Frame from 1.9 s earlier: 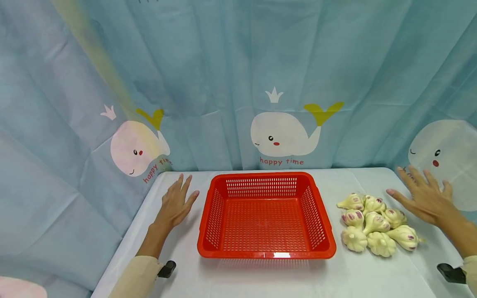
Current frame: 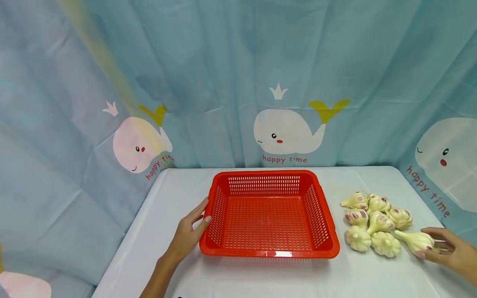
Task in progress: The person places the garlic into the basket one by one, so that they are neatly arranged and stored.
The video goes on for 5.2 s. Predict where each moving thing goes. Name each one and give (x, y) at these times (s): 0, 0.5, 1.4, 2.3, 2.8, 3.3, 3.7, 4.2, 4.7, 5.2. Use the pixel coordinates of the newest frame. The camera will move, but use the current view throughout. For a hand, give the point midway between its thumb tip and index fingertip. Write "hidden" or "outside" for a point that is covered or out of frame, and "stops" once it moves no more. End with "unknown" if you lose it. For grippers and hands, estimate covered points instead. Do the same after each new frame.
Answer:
white garlic bulb: (420, 243) (418, 237) (382, 213) (329, 189) (305, 181) (290, 176) (279, 173) (270, 174) (262, 182) (258, 187)
right hand: (417, 241) (412, 232) (380, 211) (328, 190) (305, 181) (289, 175) (276, 172) (266, 174) (258, 181) (254, 187)

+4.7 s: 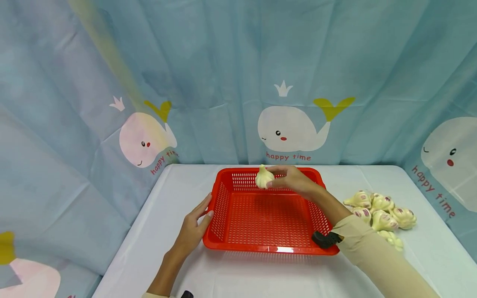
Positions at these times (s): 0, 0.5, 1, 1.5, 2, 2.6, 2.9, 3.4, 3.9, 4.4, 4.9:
white garlic bulb: (265, 179) (261, 184) (255, 189) (250, 189) (246, 191) (242, 192) (238, 194) (235, 202) stops
right hand: (261, 178) (257, 184) (251, 189) (247, 191) (244, 194) (240, 195) (240, 193) (241, 192) (244, 188) (253, 183) (268, 184)

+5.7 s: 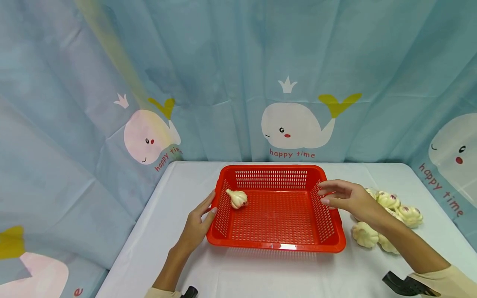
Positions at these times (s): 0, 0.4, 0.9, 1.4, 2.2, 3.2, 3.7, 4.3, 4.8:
white garlic bulb: (388, 245) (388, 245) (388, 245) (388, 245) (388, 245) (391, 239) (390, 233) (382, 222) (362, 211)
right hand: (318, 194) (342, 201) (372, 214) (394, 223) (394, 238) (396, 239) (394, 230) (387, 220) (368, 211)

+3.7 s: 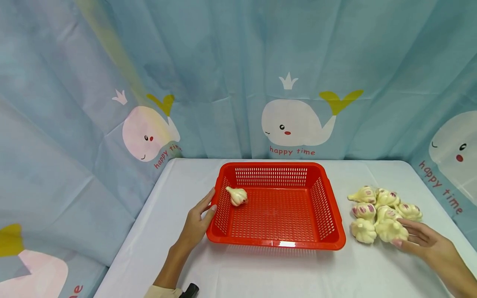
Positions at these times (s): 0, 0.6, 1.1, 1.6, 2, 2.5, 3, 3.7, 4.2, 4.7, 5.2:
white garlic bulb: (391, 231) (384, 220) (364, 210) (341, 199) (321, 193) (303, 187) (296, 178) (287, 170) (277, 167) (269, 175) (263, 180)
right hand: (394, 228) (386, 218) (368, 209) (344, 199) (323, 191) (303, 184) (294, 176) (283, 168) (273, 164) (265, 172) (259, 179)

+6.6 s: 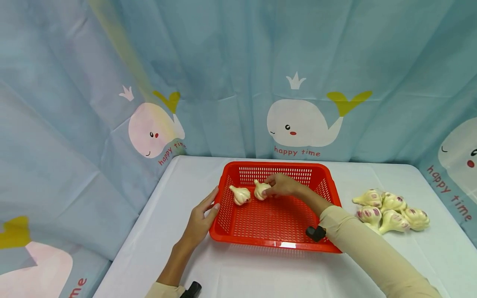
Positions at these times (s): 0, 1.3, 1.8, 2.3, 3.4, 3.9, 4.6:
right hand: (257, 192) (269, 181) (279, 173) (301, 174) (357, 203) (375, 219) (374, 232)

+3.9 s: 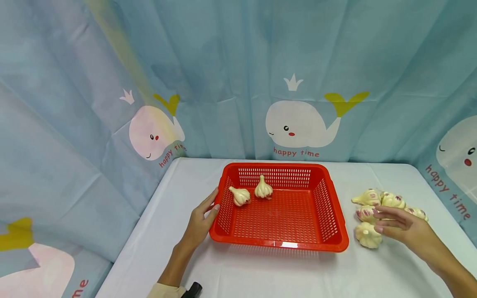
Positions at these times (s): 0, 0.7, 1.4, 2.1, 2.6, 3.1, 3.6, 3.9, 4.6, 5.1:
white garlic bulb: (368, 235) (368, 235) (366, 236) (367, 237) (368, 236) (369, 225) (367, 210) (363, 202) (350, 190) (339, 183)
right hand: (373, 218) (373, 231) (366, 235) (366, 235) (367, 233) (371, 225) (372, 211) (367, 202) (354, 188) (342, 181)

